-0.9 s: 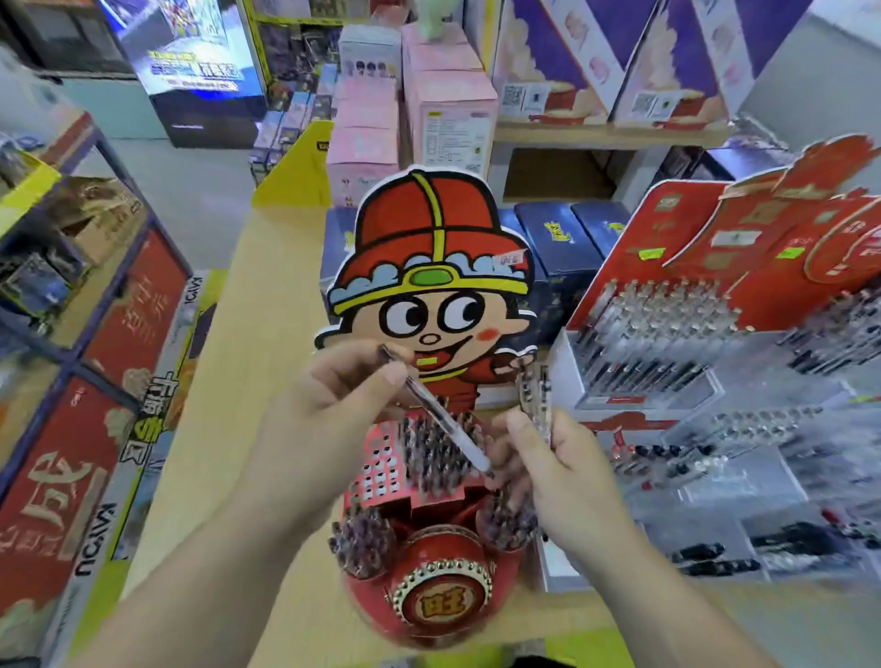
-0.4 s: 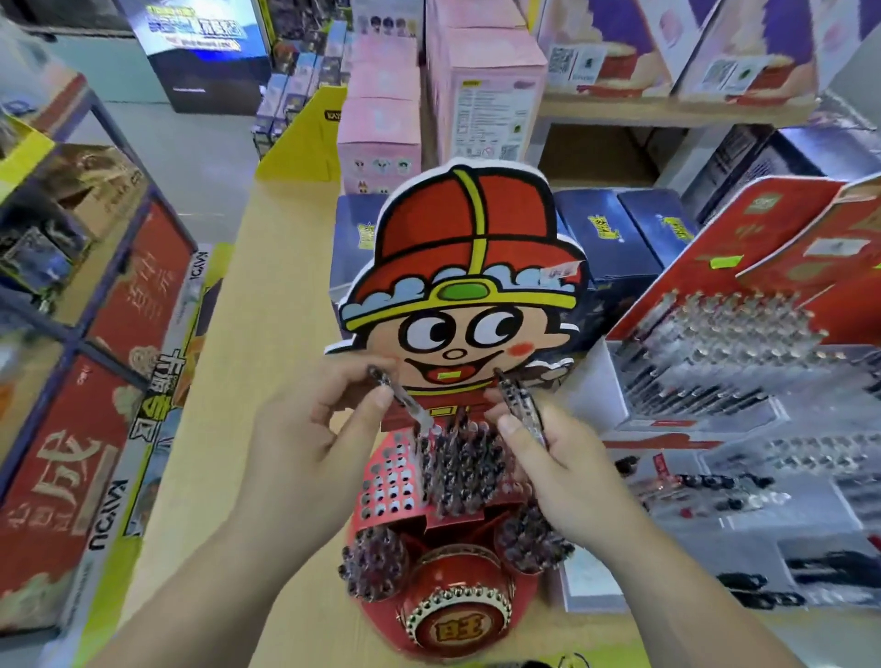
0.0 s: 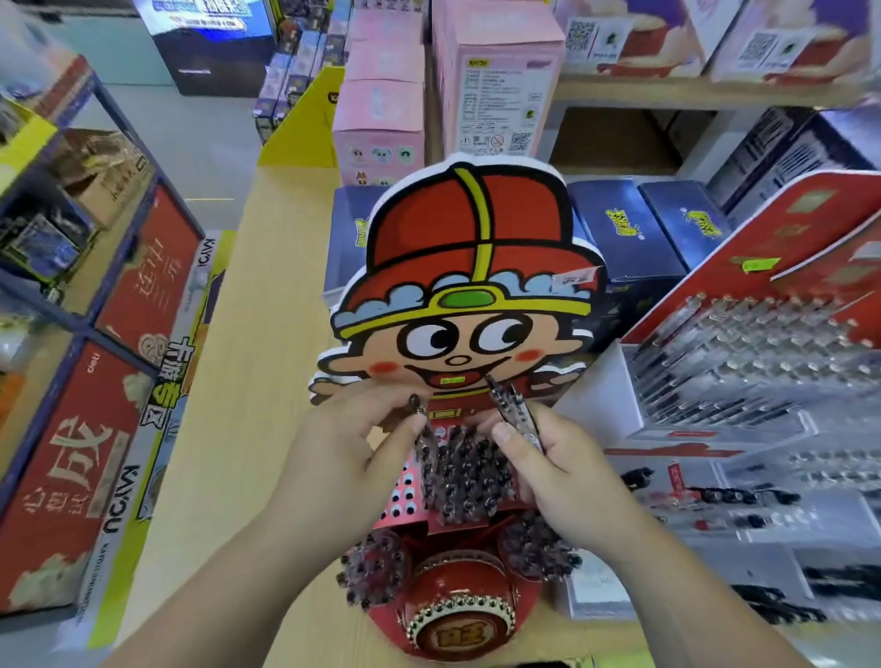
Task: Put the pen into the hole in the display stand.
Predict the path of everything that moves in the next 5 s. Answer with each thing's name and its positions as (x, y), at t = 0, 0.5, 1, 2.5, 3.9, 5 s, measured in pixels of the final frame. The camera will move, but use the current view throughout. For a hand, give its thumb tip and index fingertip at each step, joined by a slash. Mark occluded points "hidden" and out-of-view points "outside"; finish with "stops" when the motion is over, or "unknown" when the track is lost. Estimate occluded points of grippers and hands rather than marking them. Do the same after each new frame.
small bunch of gel pens: (515, 415) (543, 414) (561, 419) (623, 396) (531, 415) (578, 407)
clear gel pen with dark cap: hidden hidden hidden (564, 429) (499, 433) hidden
left hand: (415, 415)/(429, 400) (425, 425)/(440, 409) (447, 427)/(445, 440) (472, 378)/(497, 393) (444, 418)/(459, 420) (480, 419)/(489, 421)
right hand: (503, 426)/(479, 429) (532, 424)/(507, 435) (546, 424)/(520, 440) (560, 395)/(566, 389) (498, 417)/(488, 405) (569, 412)/(547, 413)

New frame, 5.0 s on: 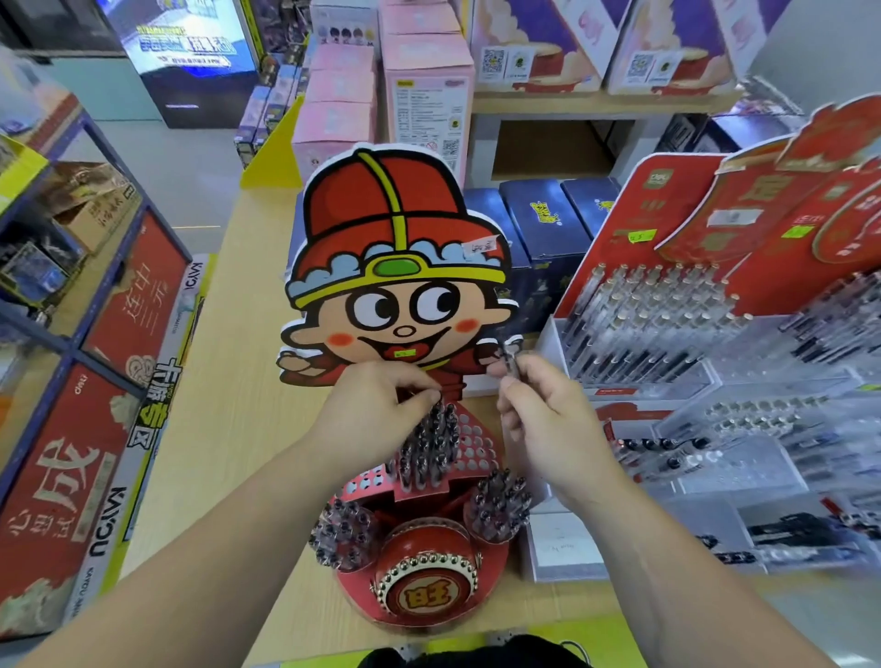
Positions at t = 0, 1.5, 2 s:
small bunch of gel pens: (512, 369) (461, 403) (445, 408)
left hand: (432, 387)/(440, 389) (375, 405)/(393, 390) (373, 395)/(391, 395)
right hand: (506, 375)/(485, 375) (447, 396)/(453, 395) (449, 377)/(439, 384)

